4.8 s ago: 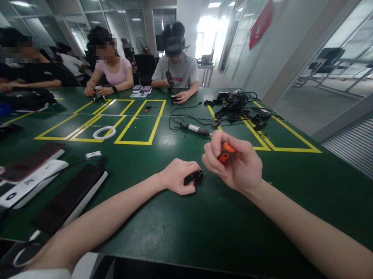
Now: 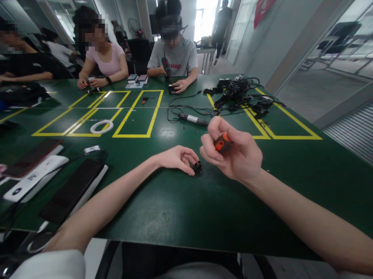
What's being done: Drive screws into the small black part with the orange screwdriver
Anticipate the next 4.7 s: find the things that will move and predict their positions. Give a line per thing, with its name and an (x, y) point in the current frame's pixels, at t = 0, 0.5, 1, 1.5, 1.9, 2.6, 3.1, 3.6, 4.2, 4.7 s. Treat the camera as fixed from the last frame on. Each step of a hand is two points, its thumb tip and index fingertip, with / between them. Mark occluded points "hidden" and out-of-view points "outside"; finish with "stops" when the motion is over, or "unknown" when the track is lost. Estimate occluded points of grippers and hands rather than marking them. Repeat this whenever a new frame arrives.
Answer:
orange and black screwdriver: (222, 143) (226, 136) (218, 148) (219, 150) (218, 148) (216, 147) (220, 152) (220, 150) (217, 148) (220, 150)
right hand: (228, 123)/(218, 141) (205, 137)/(216, 140) (199, 163)/(208, 163) (204, 168)/(202, 162) (202, 165)/(201, 160) (204, 164)/(206, 160) (203, 165)/(209, 162) (203, 164)/(206, 162) (204, 163)/(208, 161) (205, 165)/(210, 162)

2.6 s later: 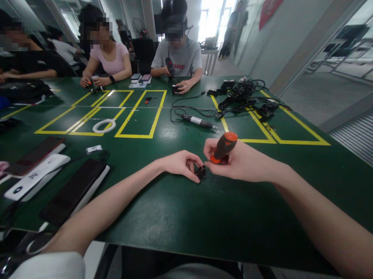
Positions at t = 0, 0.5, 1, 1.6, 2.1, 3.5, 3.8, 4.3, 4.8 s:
orange and black screwdriver: (221, 151) (226, 156) (226, 154) (223, 151) (226, 154) (224, 153) (227, 156) stops

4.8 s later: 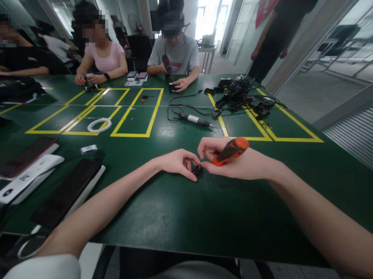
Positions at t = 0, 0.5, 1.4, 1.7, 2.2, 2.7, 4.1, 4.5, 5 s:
right hand: (203, 168)/(203, 163) (202, 168)/(204, 163) (203, 168)/(205, 165) (204, 169)/(202, 164) (204, 169)/(204, 164) (203, 168)/(211, 164) (204, 168)/(213, 166) stops

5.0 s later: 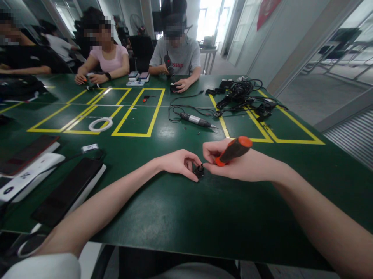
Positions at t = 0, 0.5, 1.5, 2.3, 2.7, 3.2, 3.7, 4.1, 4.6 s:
orange and black screwdriver: (228, 154) (226, 153) (230, 153) (224, 152) (222, 149) (221, 150) (225, 150) stops

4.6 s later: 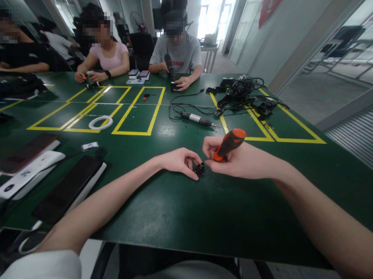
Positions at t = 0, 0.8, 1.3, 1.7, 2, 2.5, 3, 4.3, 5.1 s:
orange and black screwdriver: (225, 149) (227, 151) (223, 151) (229, 154) (228, 160) (224, 152) (223, 145) (227, 150) (225, 148)
left hand: (199, 183)/(201, 170) (199, 183)/(202, 170) (199, 184)/(202, 170) (199, 183)/(202, 170) (199, 183)/(203, 170) (199, 183)/(200, 171) (199, 182)/(197, 172) (202, 181)/(195, 175) (204, 180)/(197, 176)
right hand: (209, 166)/(211, 162) (208, 168)/(209, 162) (207, 168)/(210, 162) (203, 168)/(213, 163) (203, 172)/(214, 169) (210, 163)/(210, 161) (212, 158)/(207, 158) (212, 162)/(210, 165) (212, 161)/(206, 172)

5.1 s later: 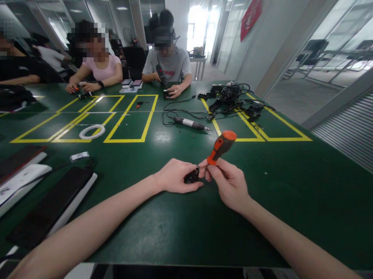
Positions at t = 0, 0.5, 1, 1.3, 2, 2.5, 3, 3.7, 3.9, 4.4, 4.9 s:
orange and black screwdriver: (219, 150) (215, 149) (217, 150) (221, 148) (226, 155) (227, 152) (227, 151) (219, 152) (220, 149) (223, 151) (218, 145)
right hand: (207, 164)/(202, 176) (202, 165)/(203, 168) (203, 165)/(206, 168) (206, 165)/(205, 164) (204, 168)/(208, 171) (206, 167)/(208, 169) (207, 165)/(208, 165) (205, 166)/(205, 172) (207, 166)/(204, 167) (207, 167)/(205, 167) (205, 165)/(203, 164)

